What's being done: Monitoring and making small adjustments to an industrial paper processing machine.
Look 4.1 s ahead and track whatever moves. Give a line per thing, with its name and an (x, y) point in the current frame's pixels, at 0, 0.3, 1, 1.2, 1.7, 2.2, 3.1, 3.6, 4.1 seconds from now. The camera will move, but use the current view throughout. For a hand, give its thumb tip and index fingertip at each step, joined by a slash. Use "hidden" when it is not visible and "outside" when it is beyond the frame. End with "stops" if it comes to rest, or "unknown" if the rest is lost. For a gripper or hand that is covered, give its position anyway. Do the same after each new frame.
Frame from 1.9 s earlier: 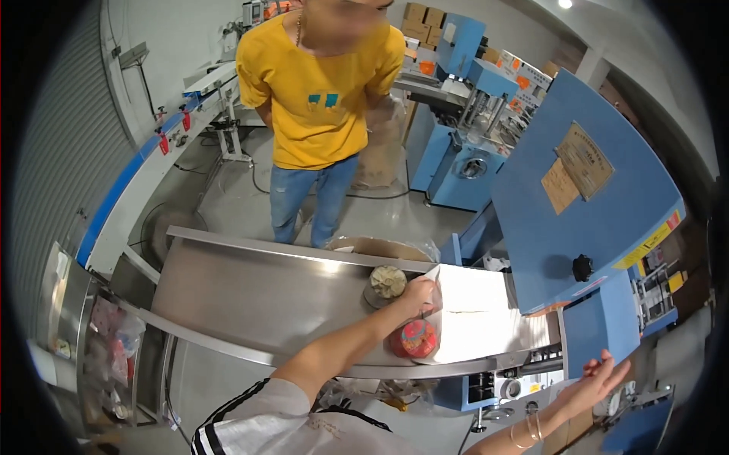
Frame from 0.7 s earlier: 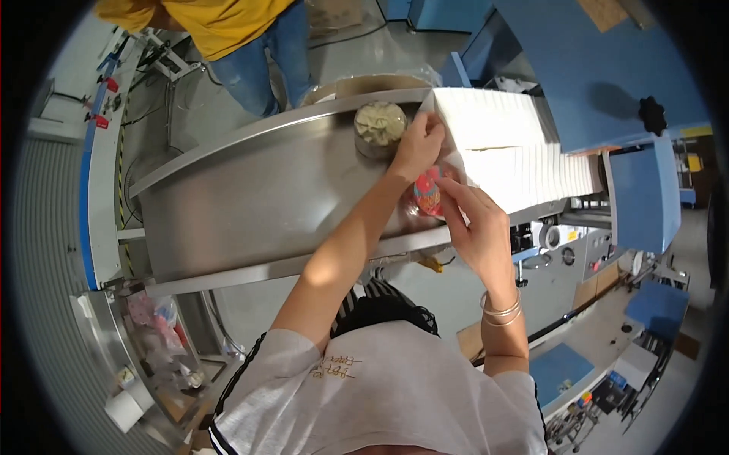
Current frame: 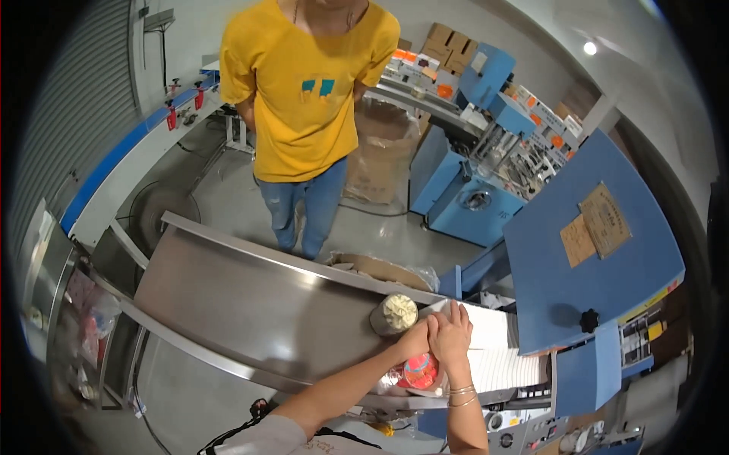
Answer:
metal cylinder weight with crumpled beige top: (394, 314) (394, 314) (409, 324) (416, 317) (421, 328) (421, 328) (421, 328) hidden hidden
left hand: (441, 336)/(442, 325) (431, 345)/(433, 327) (406, 345)/(399, 308) (412, 335)/(406, 299) (356, 386)/(352, 363) outside outside outside outside
right hand: (433, 320)/(437, 314) (441, 336)/(442, 330) (440, 338)/(441, 325) (438, 337)/(442, 322) outside/(376, 451) outside outside outside outside

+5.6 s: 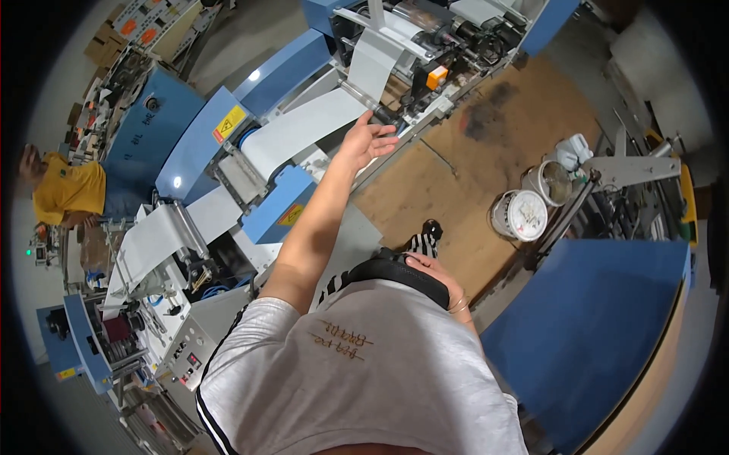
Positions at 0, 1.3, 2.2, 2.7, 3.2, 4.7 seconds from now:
left hand: (381, 129)/(370, 114) (408, 177)/(405, 180) (408, 79)/(397, 76) (410, 113)/(415, 113) (428, 186)/(427, 188) (472, 129)/(469, 133)
right hand: (414, 261)/(404, 259) (472, 124)/(461, 131) (496, 108)/(485, 115) (491, 109)/(480, 113) (484, 110)/(474, 116) (412, 98)/(407, 101)

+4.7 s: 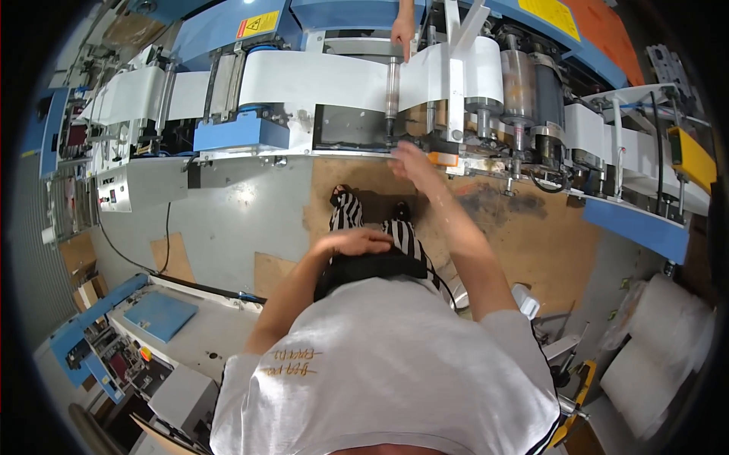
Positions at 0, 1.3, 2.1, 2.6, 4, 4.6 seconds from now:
left hand: (387, 249)/(392, 243) (333, 235)/(338, 237) (340, 197)/(344, 196) (334, 196)/(339, 198) (330, 219)/(335, 225) (275, 252)/(281, 251)
right hand: (397, 154)/(396, 150) (403, 125)/(398, 125) (401, 229)/(400, 226) (390, 216)/(388, 213) (331, 176)/(329, 173) (396, 249)/(394, 241)

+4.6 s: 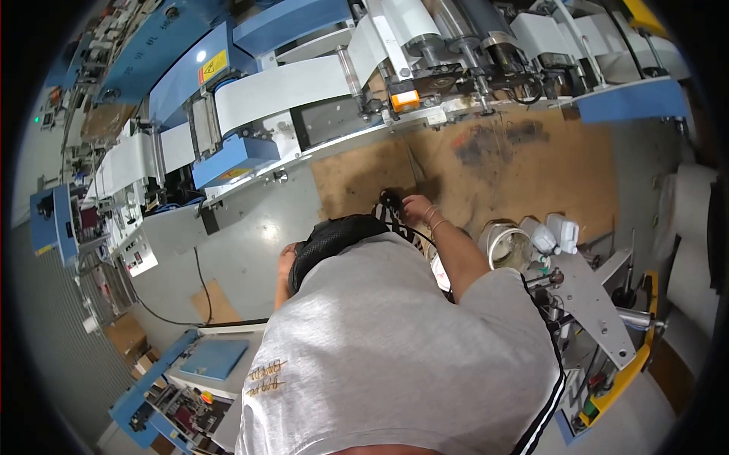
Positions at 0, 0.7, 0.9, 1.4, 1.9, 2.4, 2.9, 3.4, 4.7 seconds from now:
left hand: (291, 249)/(297, 248) (294, 247)/(297, 246) (291, 248)/(292, 245) (298, 262)/(303, 260) (304, 257)/(306, 255) (303, 244)/(306, 241) (307, 242)/(310, 241) stops
right hand: (405, 208)/(401, 202) (414, 216)/(410, 210) (384, 175)/(382, 172) (361, 104)/(370, 86) (384, 159)/(379, 154) (421, 206)/(416, 201) (414, 203)/(410, 196) stops

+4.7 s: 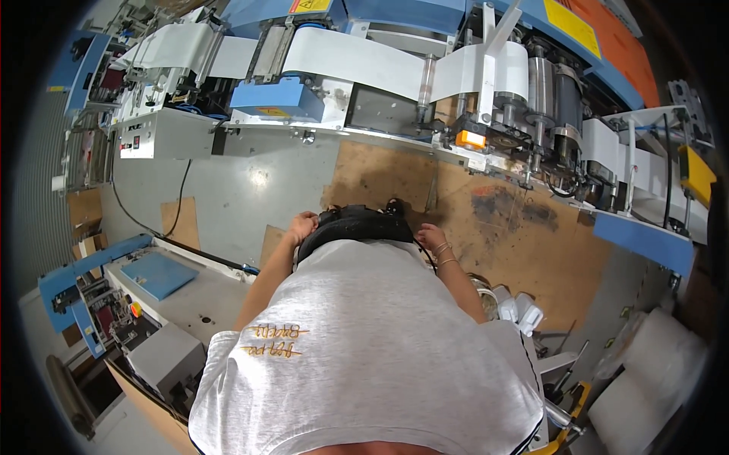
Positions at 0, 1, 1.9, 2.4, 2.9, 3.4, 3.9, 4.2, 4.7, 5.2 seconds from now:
left hand: (316, 218)/(319, 217) (311, 218)/(312, 218) (311, 177)/(324, 180) (325, 200)/(332, 205) (324, 183)/(331, 190) (302, 160)/(313, 157) (317, 198)/(318, 206) (314, 201)/(316, 209) (311, 188)/(313, 197) (294, 193)/(303, 200)
right hand: (422, 232)/(420, 224) (413, 232)/(412, 224) (395, 188)/(393, 186) (423, 100)/(427, 99) (411, 96)/(408, 101) (405, 102)/(399, 106) (418, 107)/(423, 108) (421, 113)/(425, 114) (386, 187)/(385, 188) (383, 236)/(382, 231)

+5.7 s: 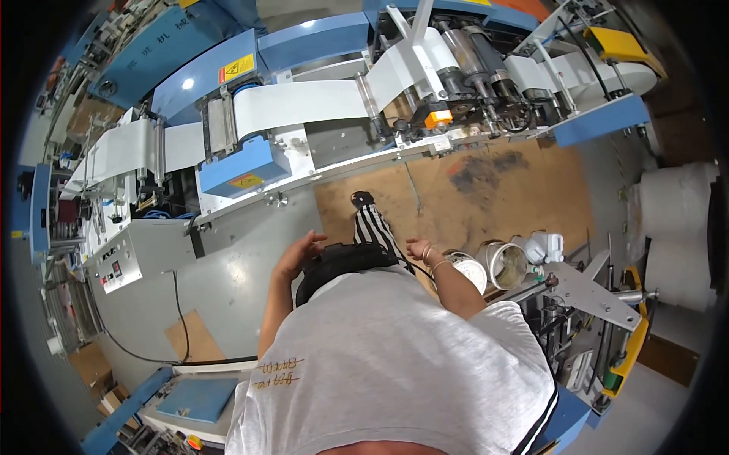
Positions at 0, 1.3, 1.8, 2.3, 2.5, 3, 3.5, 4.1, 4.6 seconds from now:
left hand: (312, 233)/(324, 239) (312, 279)/(313, 277) (306, 263)/(309, 262) (339, 235)/(339, 232) (364, 212)/(365, 209) (365, 244)/(363, 240) (357, 277)/(356, 271) (333, 256)/(336, 255) (150, 174)/(138, 172)
right hand: (407, 249)/(405, 240) (415, 250)/(411, 244) (425, 252)/(420, 248) (449, 240)/(445, 237) (464, 259)/(462, 258) (447, 249)/(442, 247) (386, 183)/(385, 186) (351, 178)/(347, 174) (346, 185)/(344, 183)

